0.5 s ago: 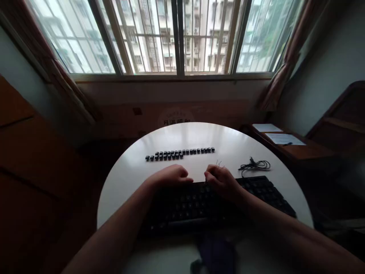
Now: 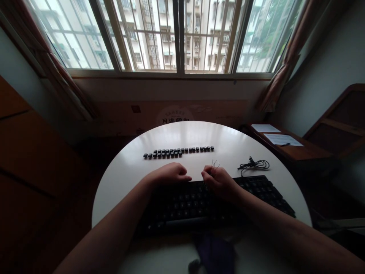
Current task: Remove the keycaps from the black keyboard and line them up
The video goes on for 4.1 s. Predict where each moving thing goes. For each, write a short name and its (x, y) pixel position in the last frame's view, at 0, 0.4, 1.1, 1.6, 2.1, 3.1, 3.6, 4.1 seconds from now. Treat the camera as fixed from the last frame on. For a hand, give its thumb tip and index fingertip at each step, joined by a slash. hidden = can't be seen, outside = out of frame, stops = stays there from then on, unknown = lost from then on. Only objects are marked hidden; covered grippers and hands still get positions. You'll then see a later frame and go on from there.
wire keycap puller: (209, 173) (206, 178) (216, 169) (207, 177) (215, 177) hidden hidden hidden
black keycap: hidden hidden (200, 174) hidden hidden (195, 163) (187, 157) (185, 156)
left hand: (192, 181)/(178, 182) (192, 180)/(179, 182) (195, 173)/(188, 179) (195, 174)/(191, 175) (192, 173)/(189, 174) (179, 180)/(170, 183) (178, 183)/(172, 183) (178, 183)/(172, 184)
right hand: (202, 173)/(207, 181) (200, 180)/(205, 187) (208, 166)/(211, 175) (205, 175)/(204, 182) (209, 170)/(199, 166) (194, 166)/(193, 164) (187, 160)/(185, 155) (184, 156)/(183, 154)

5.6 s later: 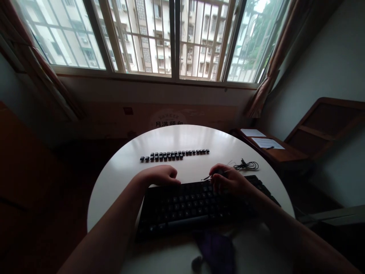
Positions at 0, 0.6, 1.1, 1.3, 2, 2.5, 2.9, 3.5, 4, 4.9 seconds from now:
wire keycap puller: (217, 174) (214, 171) (212, 179) (213, 178) (215, 185) (219, 183) (220, 186) (218, 184) hidden hidden
black keycap: hidden hidden hidden hidden (193, 177) (196, 178) (200, 178) (204, 179) (195, 167) (184, 157)
left hand: (181, 184)/(169, 183) (181, 184)/(169, 182) (182, 184)/(170, 183) (182, 184)/(170, 183) (201, 178)/(194, 184) (202, 179)/(194, 186) (207, 184)/(199, 192) (198, 172)/(189, 185) (179, 181)/(172, 187) (176, 184)/(171, 186)
right hand: (213, 176)/(211, 175) (209, 172)/(211, 179) (205, 185)/(208, 187) (206, 183)/(208, 186) (208, 189)/(206, 188) (218, 181)/(212, 188) (212, 184)/(204, 183) (207, 183)/(204, 179) (197, 169)/(195, 168) (186, 159)/(184, 156)

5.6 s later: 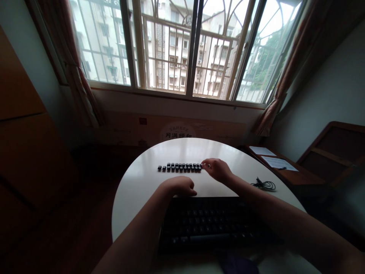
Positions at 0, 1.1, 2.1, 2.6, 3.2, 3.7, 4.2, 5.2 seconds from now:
wire keycap puller: hidden (246, 187) (241, 189) (242, 190) (245, 190) (246, 197) (242, 197) (239, 199)
left hand: (195, 195)/(189, 197) (198, 192)/(190, 195) (199, 192)/(190, 195) (199, 192)/(189, 194) (200, 193)/(190, 194) (227, 195)/(215, 196) (223, 190)/(218, 192) (235, 197)/(233, 201)
right hand: (204, 166)/(202, 166) (242, 188)/(239, 188) (237, 195)/(236, 200) (238, 195)/(238, 200) (242, 190)/(243, 194) (241, 199)/(236, 201) (238, 201)/(234, 203) (232, 197)/(227, 192)

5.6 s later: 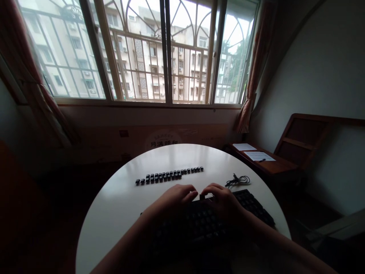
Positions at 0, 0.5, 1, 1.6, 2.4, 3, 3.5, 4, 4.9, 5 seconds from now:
wire keycap puller: hidden hidden hidden hidden hidden hidden (235, 172) (223, 191) (218, 196) (218, 196)
black keycap: (202, 197) (204, 192) (192, 181) (186, 175) stops
left hand: (197, 193)/(196, 198) (183, 197)/(172, 208) (183, 196)/(172, 209) (183, 195)/(172, 209) (182, 196)/(172, 209) (182, 196)/(172, 209) (183, 195)/(172, 207) stops
right hand: (204, 202)/(202, 197) (205, 195)/(203, 192) (192, 183)/(191, 182) (187, 178)/(185, 175) (185, 177)/(183, 175) (184, 177)/(184, 174) (231, 160)/(220, 172) (220, 193)/(219, 197) (217, 198)/(215, 203) (216, 199)/(215, 203)

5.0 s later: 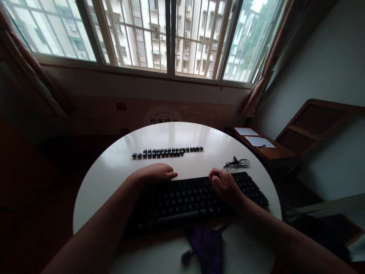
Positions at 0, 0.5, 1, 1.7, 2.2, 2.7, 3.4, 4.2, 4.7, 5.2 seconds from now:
black keycap: hidden hidden (202, 172) (194, 171) (185, 162) (178, 153) (186, 153) stops
left hand: (179, 175)/(167, 182) (179, 175)/(167, 181) (185, 174)/(175, 180) (194, 177)/(191, 179) (190, 175)/(192, 176) (178, 153)/(180, 161) (175, 174)/(165, 184) stops
right hand: (213, 179)/(211, 183) (213, 178)/(211, 182) (214, 176)/(210, 181) (214, 185)/(204, 184) (200, 171)/(191, 166) (177, 157)/(172, 155) (187, 154)/(184, 153) (185, 155)/(184, 154) (185, 155)/(183, 153) (187, 132)/(187, 140)

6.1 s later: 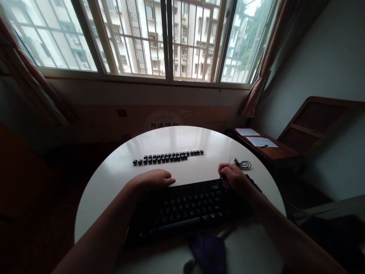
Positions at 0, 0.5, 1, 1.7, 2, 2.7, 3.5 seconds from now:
wire keycap puller: (225, 170) (223, 171) (220, 177) (224, 183) (217, 191) (214, 184) (194, 165)
black keycap: hidden hidden hidden (205, 181) (197, 186) (191, 174) (184, 161)
left hand: (176, 181)/(165, 187) (177, 181)/(165, 187) (176, 182)/(165, 187) (190, 181)/(183, 183) (198, 193)/(192, 189) (200, 187)/(192, 187) (187, 166)/(182, 171)
right hand: (221, 172)/(222, 177) (220, 174)/(221, 180) (218, 179)/(220, 185) (219, 180)/(218, 187) (213, 191)/(210, 196) (216, 183)/(206, 181) (187, 168)/(183, 166)

